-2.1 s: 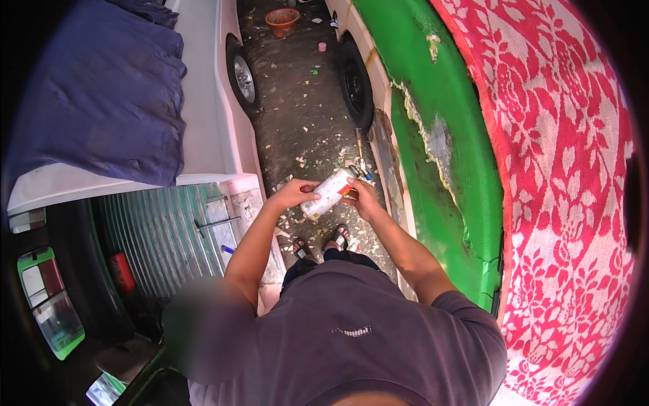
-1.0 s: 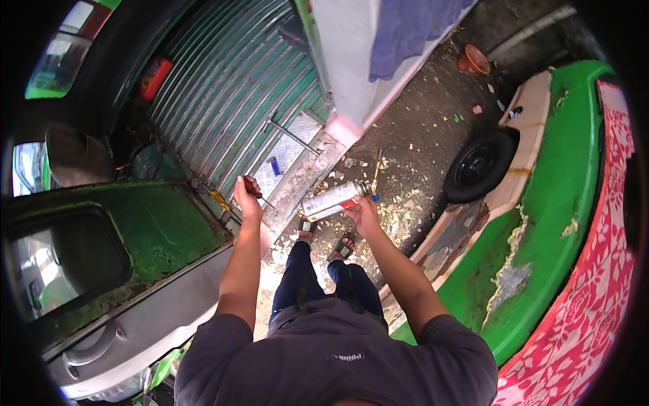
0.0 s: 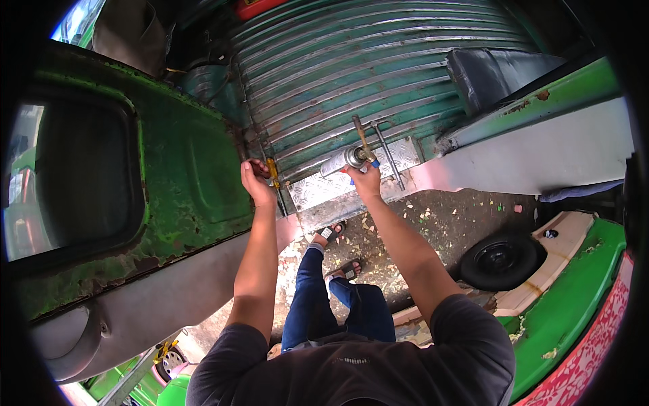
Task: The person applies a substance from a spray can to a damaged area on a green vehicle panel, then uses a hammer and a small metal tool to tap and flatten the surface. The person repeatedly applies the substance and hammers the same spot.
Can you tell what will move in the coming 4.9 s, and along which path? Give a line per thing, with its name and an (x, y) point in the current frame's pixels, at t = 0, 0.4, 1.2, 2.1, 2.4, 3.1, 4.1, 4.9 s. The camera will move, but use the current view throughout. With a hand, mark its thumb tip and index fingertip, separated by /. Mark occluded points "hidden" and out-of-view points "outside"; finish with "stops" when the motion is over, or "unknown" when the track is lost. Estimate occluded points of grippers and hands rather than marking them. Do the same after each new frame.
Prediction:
white gas canister with torch nozzle: (346, 160) (342, 168) (340, 167) (337, 173) stops
metal hammer: (386, 150) (386, 150) (386, 150) (386, 150) (386, 150) (386, 150) (380, 148) (473, 317)
red-handled screwdriver: (263, 173) (260, 172) (265, 175) (263, 174) (261, 174) (280, 195) (304, 200) (453, 248)
left hand: (245, 163)/(256, 163) (248, 163)/(251, 159) (256, 167)/(258, 164) (256, 166)/(257, 163) (254, 167)/(256, 164) (278, 193)/(282, 182) (311, 199)/(304, 192) (454, 257)/(461, 248)
right hand: (345, 166)/(357, 155) (333, 178)/(350, 160) (333, 181)/(348, 155) (331, 186)/(347, 159) unknown

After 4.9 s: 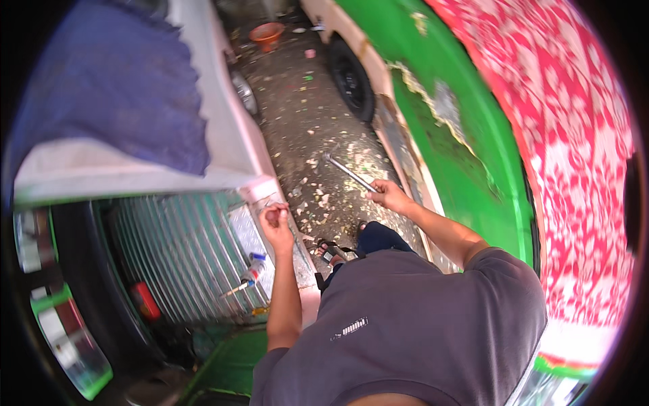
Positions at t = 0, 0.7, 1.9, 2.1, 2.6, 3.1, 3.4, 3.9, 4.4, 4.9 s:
metal hammer: (349, 173) (488, 154) (494, 151) (499, 143) (518, 130) (516, 126) (502, 119) (498, 124) (545, 160) (531, 147)
red-handled screwdriver: (275, 215) (441, 81) (459, 114) (462, 124) (468, 115) (467, 113) (468, 114) (465, 114) (454, 91) (458, 104)
left hand: (284, 210)/(275, 207) (451, 88)/(446, 80) (468, 128)/(464, 120) (470, 138)/(466, 129) (476, 129)/(470, 123) (473, 128)/(466, 119) (472, 130)/(466, 121) (470, 128)/(465, 120) (470, 108)/(459, 100) (471, 119)/(460, 112)
right hand: (366, 195)/(368, 196) (470, 188)/(466, 189) (470, 191)/(469, 196) (474, 186)/(475, 189) (488, 175)/(485, 183) (487, 170)/(486, 178) (482, 168)/(481, 179) (476, 173)/(476, 182) (507, 196)/(502, 191) (498, 185)/(493, 183)

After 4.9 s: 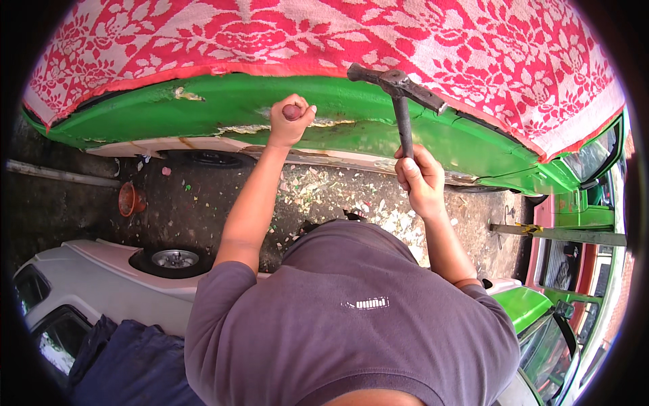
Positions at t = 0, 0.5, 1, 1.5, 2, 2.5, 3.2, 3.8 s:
metal hammer: (402, 115) (374, 124) (375, 123) (329, 121) (322, 129) (332, 122) (370, 88) (380, 107)
red-handled screwdriver: (292, 113) (302, 121) (296, 116) (301, 109) (295, 112) (301, 115) (291, 117) (310, 121)
left hand: (315, 107)/(301, 115) (322, 116)/(308, 122) (315, 111)/(302, 118) (320, 108)/(313, 110) (320, 109)/(308, 115) (318, 114)/(309, 118) (310, 110)/(299, 118) (329, 119)/(315, 124)
right hand: (404, 158)/(397, 153) (387, 166)/(388, 151) (388, 165)/(391, 147) (367, 166)/(356, 133) (361, 172)/(351, 140) (365, 162)/(354, 130) (389, 140)/(391, 106) (392, 160)/(396, 129)

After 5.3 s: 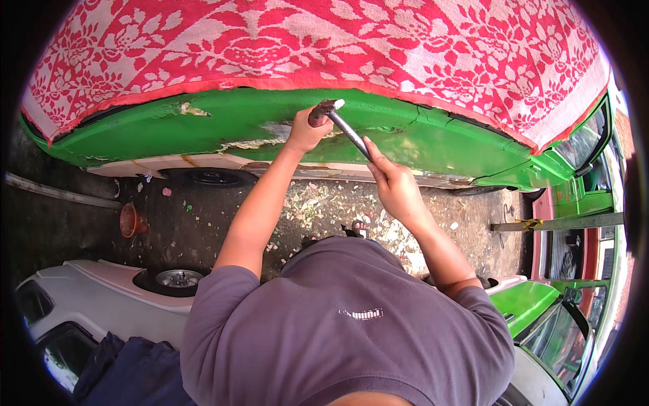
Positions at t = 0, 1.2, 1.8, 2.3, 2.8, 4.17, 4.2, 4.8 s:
metal hammer: (346, 129) (387, 121) (377, 122) (349, 131) (381, 114) (392, 148) (393, 149) (365, 138)
red-handled screwdriver: (315, 120) (313, 126) (313, 120) (311, 124) (311, 122) (309, 135) (311, 135) (326, 134)
left hand: (332, 122)/(320, 125) (330, 132)/(317, 133) (331, 119)/(318, 124) (328, 128)/(317, 133) (329, 121)/(317, 126) (327, 133)/(316, 136) (328, 135)/(318, 138) (341, 134)/(333, 135)
right hand: (371, 167)/(365, 137) (396, 169)/(399, 141) (390, 173)/(393, 142) (377, 175)/(373, 147) (393, 166)/(395, 135) (394, 197)/(402, 171) (395, 199)/(402, 172) (390, 187)/(387, 153)

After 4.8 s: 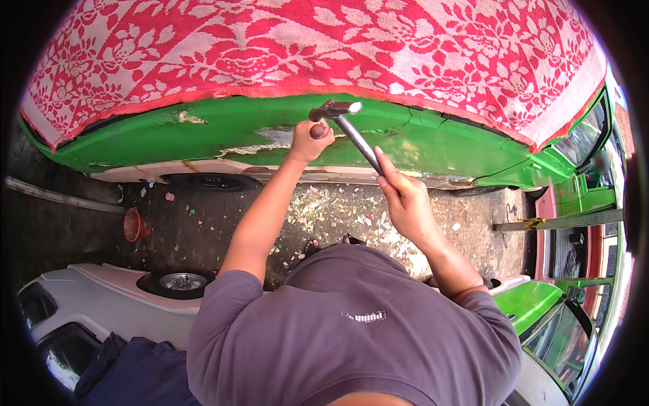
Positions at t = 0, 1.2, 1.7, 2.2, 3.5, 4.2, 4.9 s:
metal hammer: (353, 133) (351, 113) (355, 109) (368, 106) (341, 116) (341, 128) (361, 112)
right hand: (380, 182)/(375, 148) (381, 153)/(373, 124) (373, 153)/(368, 125) (385, 153)/(384, 126) (373, 163)/(364, 132) (377, 167)/(366, 137) (382, 156)/(379, 125)

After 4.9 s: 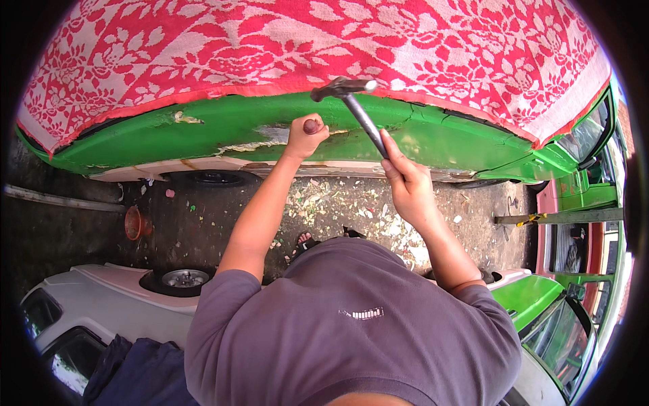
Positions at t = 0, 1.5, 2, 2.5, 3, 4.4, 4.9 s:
metal hammer: (362, 117) (390, 112) (349, 126) (346, 133) (347, 135) (345, 131) (387, 121)
red-handled screwdriver: (311, 127) (313, 126) (322, 123) (322, 125) (321, 132) (310, 132) (281, 140)
left hand: (328, 131)/(316, 135) (329, 129)/(319, 132) (336, 130)/(326, 132) (338, 133)/(328, 134) (332, 142)/(325, 143) (325, 135)/(314, 138) (296, 137)/(289, 145)
right hand: (383, 163)/(380, 131) (399, 163)/(403, 132) (379, 167)/(373, 136) (381, 170)/(371, 141) (384, 173)/(377, 144) (371, 170)/(366, 142) (390, 165)/(389, 150)

